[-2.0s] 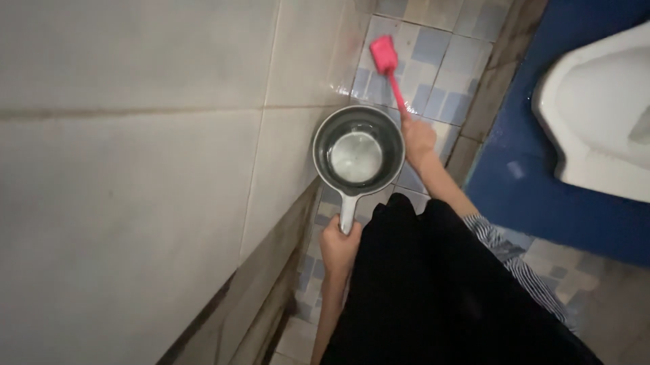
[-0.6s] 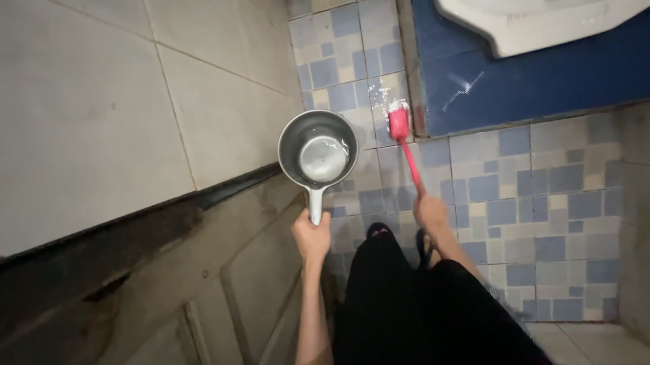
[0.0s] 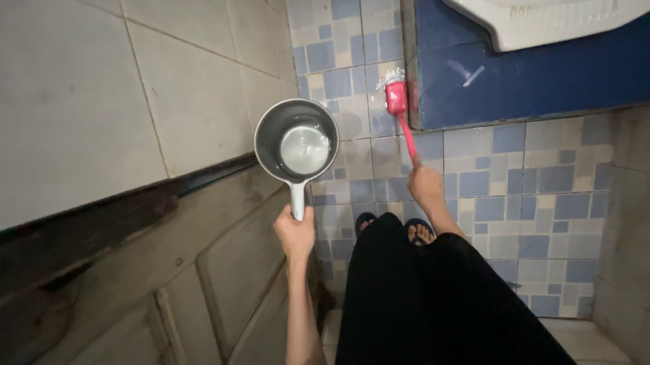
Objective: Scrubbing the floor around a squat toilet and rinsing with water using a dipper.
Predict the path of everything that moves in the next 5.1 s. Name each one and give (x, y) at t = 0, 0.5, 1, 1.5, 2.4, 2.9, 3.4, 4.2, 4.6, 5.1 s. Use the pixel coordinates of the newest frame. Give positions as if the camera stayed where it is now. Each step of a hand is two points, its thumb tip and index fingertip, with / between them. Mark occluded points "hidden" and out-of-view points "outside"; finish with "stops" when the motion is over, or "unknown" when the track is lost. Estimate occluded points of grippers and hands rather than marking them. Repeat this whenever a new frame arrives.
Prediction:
gray water dipper: (297, 146) (303, 150) (299, 155) (302, 156) (468, 151) (588, 270) (619, 304) outside outside outside
pink long-handled scrub brush: (403, 123) (398, 126) (373, 177) (389, 178) (590, 200) (551, 326) (546, 332) outside (608, 299) outside
left hand: (307, 206)/(302, 214) (311, 213)/(305, 221) (310, 218)/(304, 228) (309, 219)/(303, 226) (454, 216)/(437, 225) (558, 293)/(524, 280) (571, 325)/(553, 314) outside (642, 178)/(571, 164) outside
right hand: (414, 174)/(417, 157) (413, 178)/(416, 163) (410, 224)/(409, 203) (422, 228)/(426, 223) (577, 266)/(588, 251) outside/(534, 361) outside/(534, 360) outside outside/(587, 359) outside

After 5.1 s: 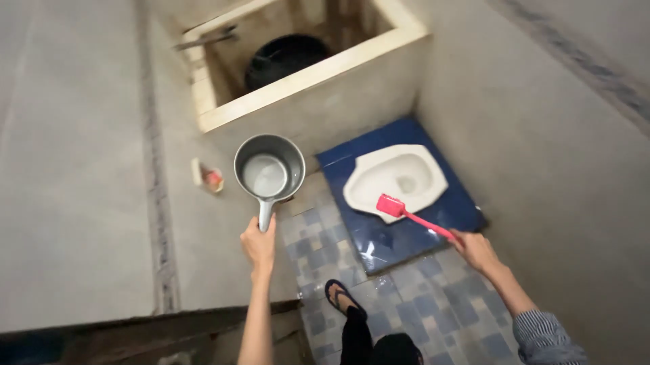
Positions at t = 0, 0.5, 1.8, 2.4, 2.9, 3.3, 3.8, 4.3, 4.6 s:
gray water dipper: (269, 171) (260, 124) (265, 34) (320, 5) (347, 70) (315, 40) (319, 11) (363, 15) (409, 49)
pink long-handled scrub brush: (412, 217) (360, 172) (289, 150) (267, 166) stops
left hand: (273, 215)/(264, 224) (265, 158)/(260, 166) (267, 61)/(265, 66) (290, 11)/(289, 12) outside outside (282, 2)/(278, 3) (278, 5)/(277, 7) (313, 5)/outside
right hand: (447, 240)/(448, 231) (367, 159)/(367, 157) (289, 104)/(286, 110) (319, 27)/(329, 22) (342, 77)/(343, 73) (321, 49)/(331, 44) (323, 23)/(336, 17) (360, 29)/(376, 29) (400, 61)/(417, 67)

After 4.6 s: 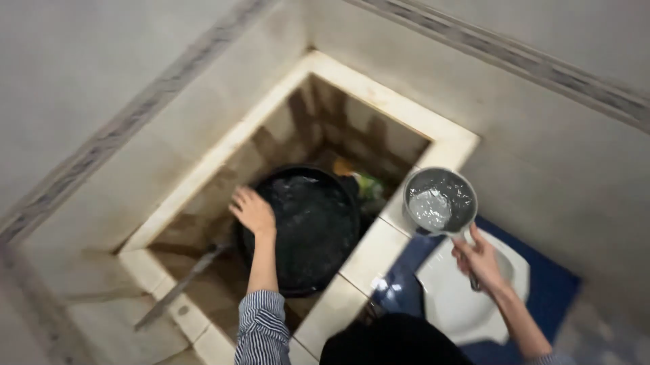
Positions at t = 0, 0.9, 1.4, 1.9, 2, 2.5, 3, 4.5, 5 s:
gray water dipper: (441, 205) (629, 297) (632, 322) (632, 326) (634, 332) outside outside (535, 181) (471, 161)
left hand: (257, 202)/(245, 192) (462, 224)/(477, 203) (473, 233)/(491, 212) (480, 238)/(503, 216) (482, 238)/(505, 216) (487, 237)/(509, 217) (491, 237)/(516, 218) (401, 187)/(402, 156) (392, 182)/(395, 151)
right hand: (454, 240)/(469, 220) (605, 310)/(614, 305) (601, 339)/(628, 322) (599, 345)/(617, 318) (601, 350)/(617, 322) outside outside (513, 238)/(498, 204) (462, 214)/(445, 186)

